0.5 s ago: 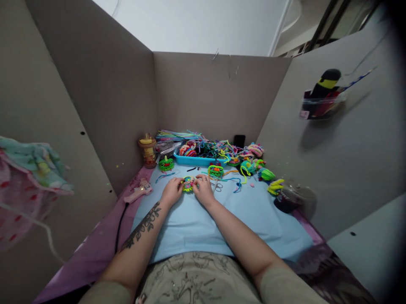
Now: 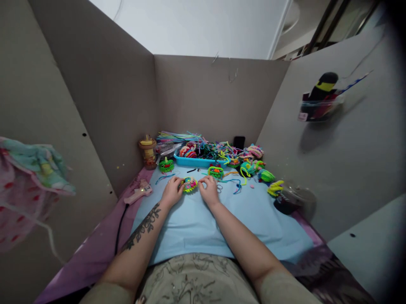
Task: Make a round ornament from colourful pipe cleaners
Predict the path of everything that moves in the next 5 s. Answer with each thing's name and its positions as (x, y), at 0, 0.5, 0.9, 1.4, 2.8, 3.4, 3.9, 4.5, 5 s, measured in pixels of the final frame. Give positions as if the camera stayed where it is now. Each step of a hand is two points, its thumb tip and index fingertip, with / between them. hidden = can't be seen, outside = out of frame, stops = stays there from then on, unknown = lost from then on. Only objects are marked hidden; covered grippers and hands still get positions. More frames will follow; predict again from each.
left hand: (184, 185)/(186, 181) (186, 187)/(188, 180) (186, 188)/(189, 181) (187, 187)/(188, 179) (184, 186)/(188, 181) (185, 192)/(185, 175) (178, 184)/(177, 172) (185, 186)/(180, 174) (185, 185)/(180, 175)
right hand: (200, 182)/(198, 183) (195, 184)/(195, 184) (195, 184)/(192, 185) (197, 183)/(194, 183) (195, 184)/(193, 184) (199, 180)/(198, 176) (196, 187)/(191, 179) (194, 188)/(188, 184) (194, 189)/(187, 186)

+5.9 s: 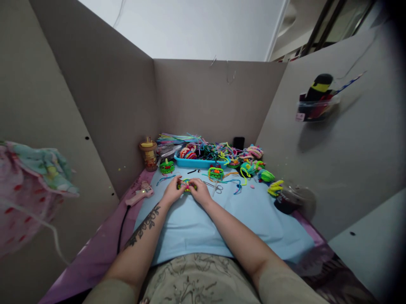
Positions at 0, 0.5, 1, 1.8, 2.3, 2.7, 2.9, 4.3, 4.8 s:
round multicolour pipe-cleaner ornament: (187, 186) (187, 185) (187, 186) (187, 186) (188, 175) (187, 166) stops
blue pipe cleaner: (238, 185) (238, 185) (238, 185) (238, 185) (238, 185) (225, 177) (200, 170) (210, 143) (207, 151)
left hand: (185, 186)/(183, 177) (181, 182)/(178, 174) (185, 185)/(181, 176) (187, 192)/(181, 174) (186, 181)/(183, 168) (193, 172)/(195, 169) (197, 163)/(198, 165) (206, 139)/(203, 143) (207, 145)/(207, 146)
right hand: (190, 186)/(187, 184) (195, 185)/(191, 178) (190, 185)/(189, 181) (209, 174)/(209, 170) (217, 178)/(215, 180) (217, 160)/(216, 163) (205, 167)/(205, 169) (215, 139)/(215, 140) (208, 147)/(209, 147)

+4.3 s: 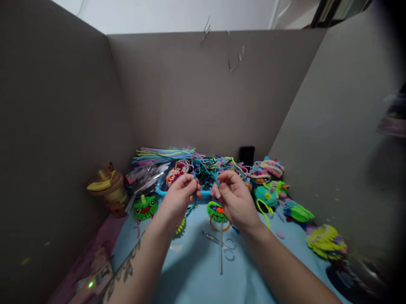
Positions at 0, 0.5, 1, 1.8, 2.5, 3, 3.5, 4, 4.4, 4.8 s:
blue pipe cleaner: (209, 177) (206, 186) (195, 194) (199, 195) (177, 205) (192, 176) (185, 179) (172, 193) (183, 154) (189, 173)
left hand: (202, 180)/(198, 184) (204, 185)/(204, 183) (194, 180)/(190, 179) (198, 184)/(198, 186) (164, 172)/(164, 172) (188, 177)/(185, 170) (190, 180)/(191, 181) (143, 165)/(145, 166) (149, 165)/(151, 166) (178, 171)/(178, 174)
right hand: (220, 180)/(219, 179) (206, 190)/(208, 187) (199, 205)/(201, 202) (203, 198)/(202, 196) (208, 166)/(201, 162) (201, 173)/(193, 173) (191, 188)/(184, 177) (197, 174)/(198, 175) (205, 165)/(206, 167) (203, 169)/(202, 161)

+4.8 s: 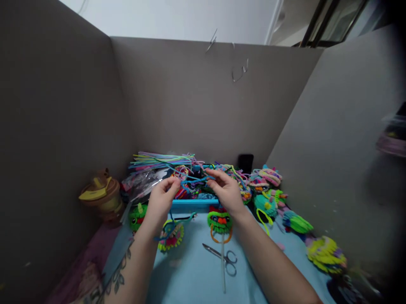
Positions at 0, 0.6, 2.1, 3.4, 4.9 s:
blue pipe cleaner: (190, 182) (204, 188) (200, 196) (210, 197) (215, 198)
left hand: (181, 181)/(181, 184) (200, 193)/(201, 188) (200, 188)/(196, 186) (214, 199)/(213, 206) (196, 202)/(199, 204)
right hand: (207, 180)/(205, 171) (227, 175)/(222, 176) (202, 196)/(198, 192) (213, 182)/(213, 186) (239, 171)/(245, 176)

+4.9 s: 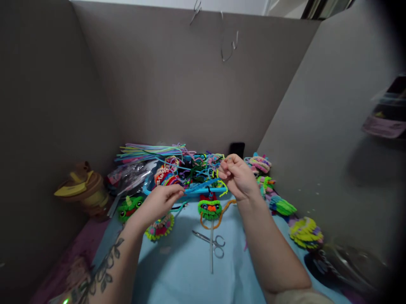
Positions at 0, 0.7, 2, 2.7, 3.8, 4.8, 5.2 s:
blue pipe cleaner: (200, 187) (193, 187) (191, 189) (191, 190) (192, 187) (191, 187) (188, 186)
left hand: (181, 193)/(185, 195) (194, 190)/(193, 193) (191, 189)/(187, 197) (189, 192)/(188, 199) (190, 189)/(191, 196) (188, 191)/(191, 191) (185, 191)/(186, 190)
right hand: (224, 159)/(230, 164) (194, 182)/(192, 183) (196, 185)/(194, 189) (191, 186)/(193, 187) (194, 183)/(191, 183) (190, 182)/(193, 187) (187, 186)/(189, 186)

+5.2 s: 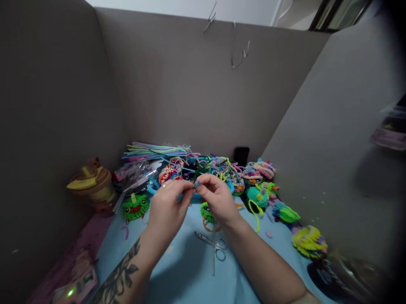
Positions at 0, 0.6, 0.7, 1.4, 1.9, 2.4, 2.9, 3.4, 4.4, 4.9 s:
left hand: (192, 191)/(194, 190) (193, 190)/(200, 183) (193, 189)/(200, 184) (191, 188)/(200, 189) (191, 188)/(195, 188) (195, 189)/(196, 191) (196, 191)/(199, 193) (194, 192)/(198, 197) stops
right hand: (196, 186)/(197, 186) (203, 187)/(197, 179) (203, 187)/(196, 180) (205, 187)/(203, 190) (199, 190)/(197, 189) (204, 188)/(200, 193) (204, 187)/(203, 195) (203, 191)/(203, 198) (201, 191)/(195, 193) (203, 193)/(196, 195)

